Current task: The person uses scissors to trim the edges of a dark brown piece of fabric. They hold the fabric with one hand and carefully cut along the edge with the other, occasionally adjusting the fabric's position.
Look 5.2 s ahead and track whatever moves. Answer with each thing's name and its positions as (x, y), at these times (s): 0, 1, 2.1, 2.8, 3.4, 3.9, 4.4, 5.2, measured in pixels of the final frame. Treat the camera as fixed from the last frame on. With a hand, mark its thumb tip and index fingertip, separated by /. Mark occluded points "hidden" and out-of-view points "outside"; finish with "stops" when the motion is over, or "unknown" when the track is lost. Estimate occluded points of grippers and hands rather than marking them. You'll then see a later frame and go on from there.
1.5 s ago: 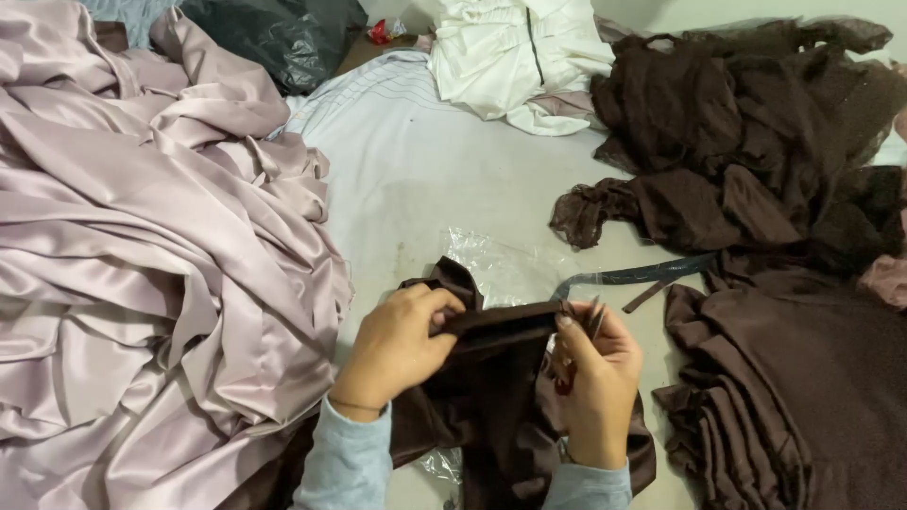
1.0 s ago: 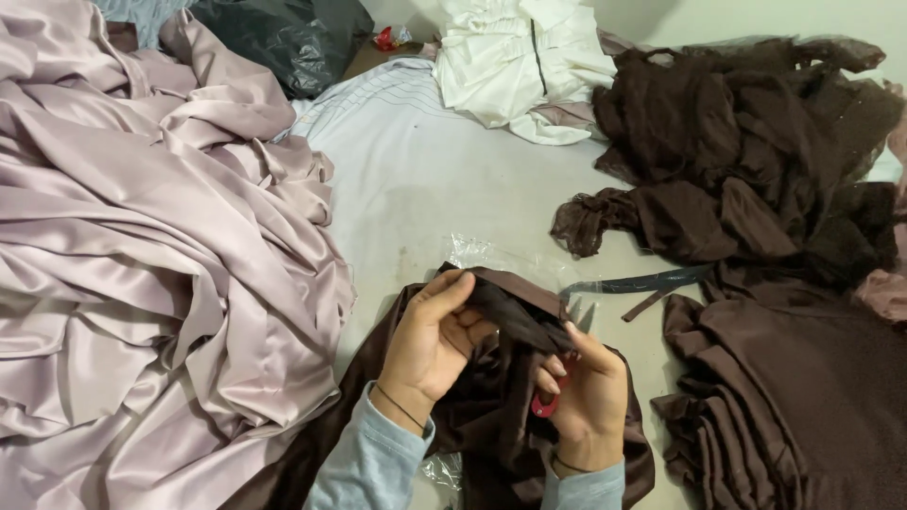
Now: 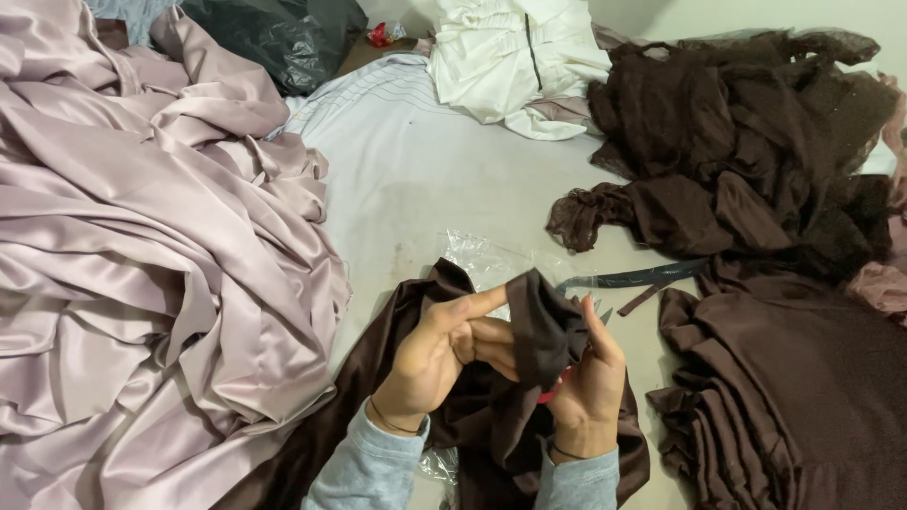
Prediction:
dark brown satin garment: (493, 397) (479, 379) (512, 381) (473, 395) (474, 395) (477, 406) (472, 402) (476, 411)
red-handled thread snips: (567, 368) (594, 364) (698, 385) (554, 363) (572, 352) (571, 360) (561, 346) (577, 375)
left hand: (464, 303)/(521, 284) (427, 289)/(395, 228) (491, 333)/(509, 303) (489, 297)/(463, 336) (510, 320)/(507, 333) (526, 340)/(526, 333) (505, 307)/(498, 320) (522, 327)/(514, 337)
right hand: (587, 298)/(563, 300) (631, 308)/(603, 286) (749, 341)/(710, 376) (504, 371)/(528, 303) (554, 329)/(575, 368) (544, 337)/(570, 371) (571, 321)/(533, 292) (554, 376)/(563, 351)

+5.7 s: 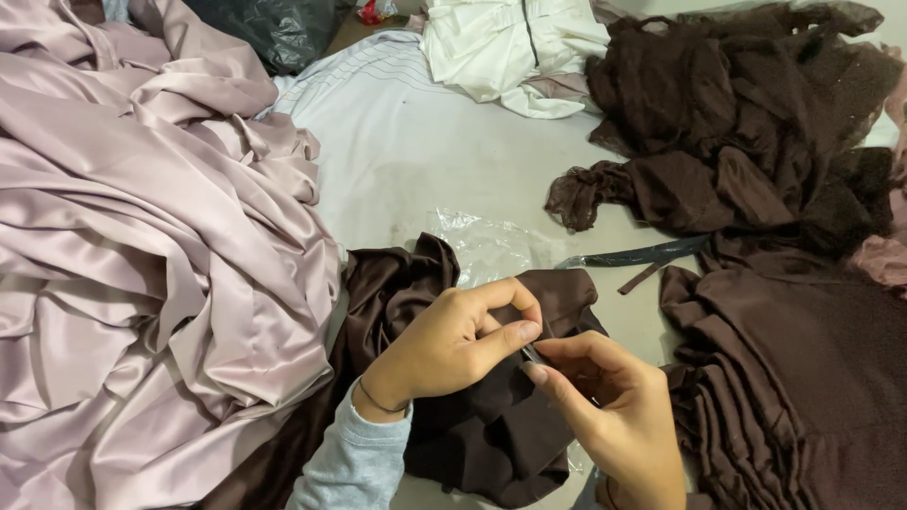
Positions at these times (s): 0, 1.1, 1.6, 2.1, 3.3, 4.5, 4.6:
dark brown satin garment: (479, 399) (480, 397) (484, 389) (485, 391) (493, 397) (499, 405) (499, 405)
red-handled thread snips: (551, 367) (577, 355) (592, 332) (577, 354) (597, 354) (581, 356) (582, 359)
left hand: (535, 329)/(530, 336) (532, 338)/(538, 347) (527, 320)/(539, 323) (532, 321)/(550, 313) (527, 325)/(539, 326) (521, 318)/(527, 331) (522, 321)/(530, 334)
right hand: (532, 370)/(538, 355) (529, 347)/(534, 331) (593, 324)/(594, 269) (548, 346)/(563, 322) (556, 343)/(581, 299) (543, 354)/(573, 307) (535, 355)/(574, 290)

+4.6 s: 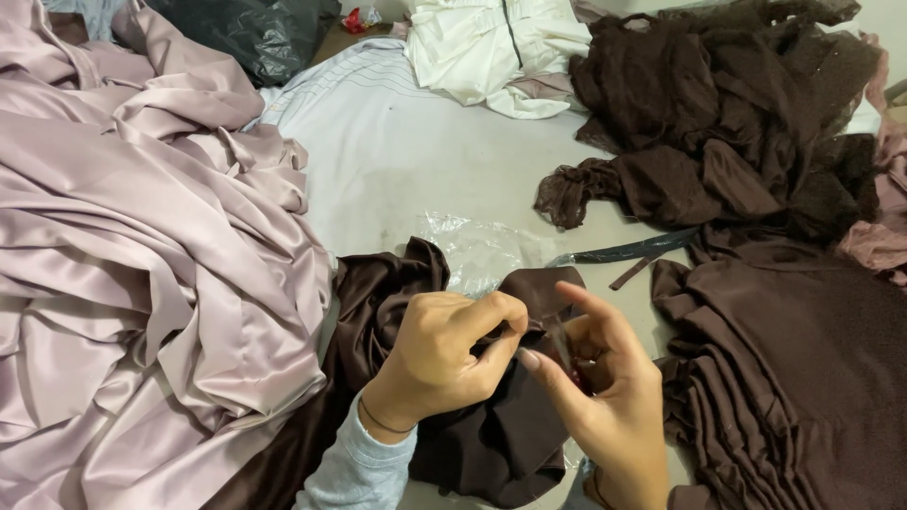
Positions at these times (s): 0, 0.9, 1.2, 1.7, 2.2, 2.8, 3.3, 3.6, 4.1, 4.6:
dark brown satin garment: (489, 404) (470, 392) stops
red-handled thread snips: (571, 354) (594, 330) (591, 330) (579, 352) (573, 352) (580, 351) (579, 352) (585, 366) (584, 352) (581, 354)
left hand: (510, 320)/(516, 331) (510, 319)/(514, 327) (503, 316)/(508, 319) (491, 316)/(496, 316) (500, 324)/(501, 325) (493, 317)/(497, 318) (497, 325)/(501, 327) (510, 338)/(519, 336) (487, 314)/(464, 331) (492, 320)/(460, 336)
right hand: (525, 353)/(560, 286) (598, 317)/(603, 263) (586, 333)/(607, 269) (556, 349)/(565, 308) (547, 351)/(560, 320) (557, 348)/(567, 318) (557, 346)/(567, 318) (548, 350)/(544, 332) (549, 349)/(553, 287) (546, 354)/(567, 320)

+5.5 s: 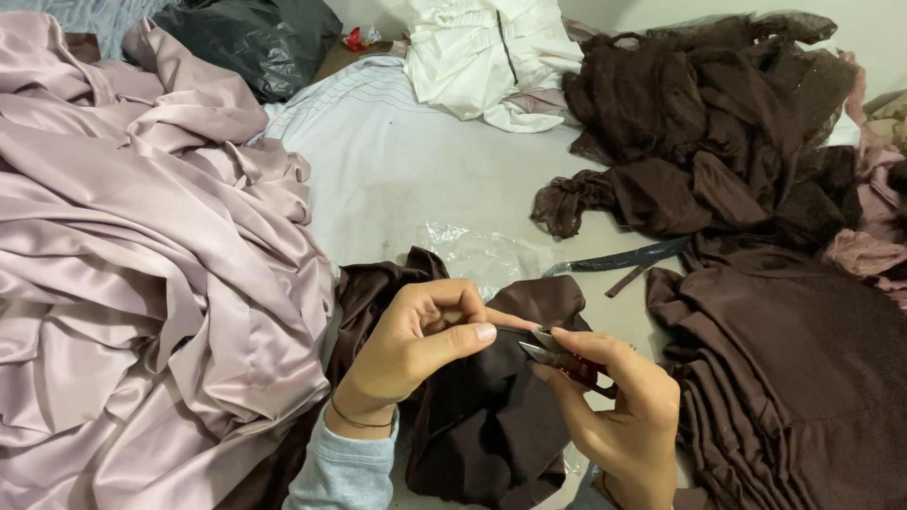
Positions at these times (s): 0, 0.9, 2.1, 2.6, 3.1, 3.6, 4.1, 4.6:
left hand: (500, 328)/(469, 351) (493, 321)/(470, 340) (502, 327)/(484, 344) (500, 325)/(482, 342) (503, 325)/(478, 342) (506, 324)/(486, 342) stops
right hand: (540, 365)/(553, 336) (544, 362)/(562, 337) (543, 361)/(559, 341) (550, 354)/(560, 342) (555, 347)/(570, 319) (547, 351)/(558, 330) stops

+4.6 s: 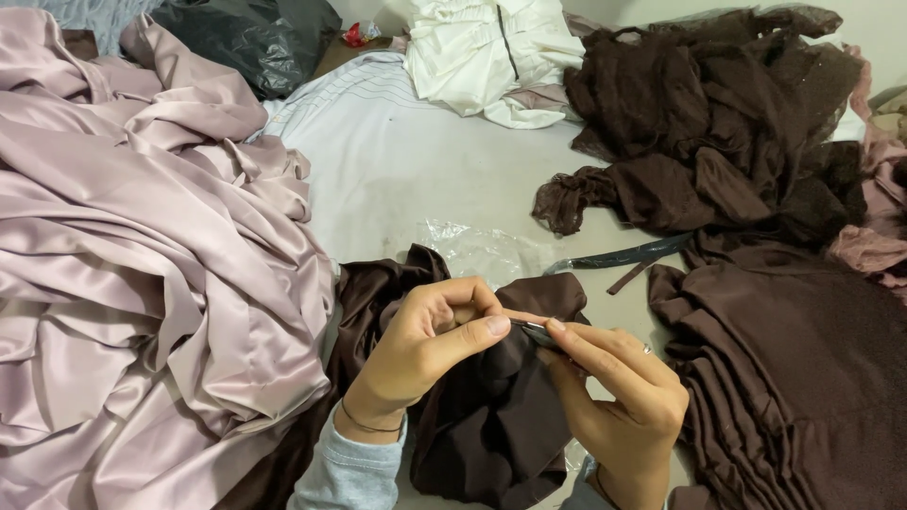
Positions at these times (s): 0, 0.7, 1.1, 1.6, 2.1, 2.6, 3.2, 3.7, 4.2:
dark brown satin garment: (479, 392) (481, 391) (504, 356) (485, 370) (475, 376) (477, 369) (472, 374) stops
red-handled thread snips: (564, 350) (577, 357) (728, 370) (642, 355) (624, 350) (607, 318) (580, 345) (584, 351) (574, 347)
left hand: (507, 317)/(495, 341) (517, 330)/(509, 339) (433, 308)/(441, 292) (473, 292)/(474, 243) (505, 327)/(482, 313) (496, 303)/(471, 303) (498, 317)/(463, 314) (507, 336)/(473, 335) (506, 317)/(510, 308)
right hand: (552, 343)/(557, 328) (541, 344)/(540, 331) (704, 331)/(708, 344) (597, 348)/(604, 343) (580, 344)/(579, 341) (600, 325)/(618, 264) (548, 343)/(569, 314) (551, 348)/(567, 326) (547, 347)/(564, 322)

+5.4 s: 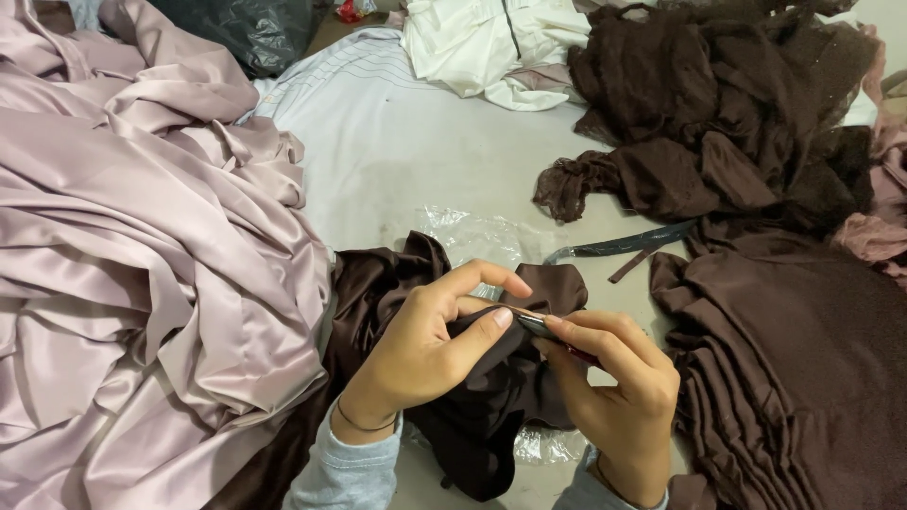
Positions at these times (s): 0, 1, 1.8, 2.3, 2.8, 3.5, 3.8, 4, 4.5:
red-handled thread snips: (561, 340) (561, 338) (576, 346) (639, 340) (603, 336) (582, 358) (582, 354) (575, 356) (568, 349)
left hand: (508, 314)/(524, 302) (507, 317)/(526, 304) (511, 326)/(533, 307) (492, 318)/(490, 319) (492, 309)/(506, 311) (513, 327)/(525, 308) (510, 319)/(517, 297) (513, 325)/(524, 303) (511, 322)/(522, 304)
right hand: (543, 336)/(550, 328) (539, 339)/(551, 327) (536, 340)/(560, 282) (603, 318)/(611, 322) (582, 332)/(600, 283) (545, 352)/(568, 326) (548, 352)/(572, 323) (544, 354)/(566, 326) (548, 345)/(565, 330)

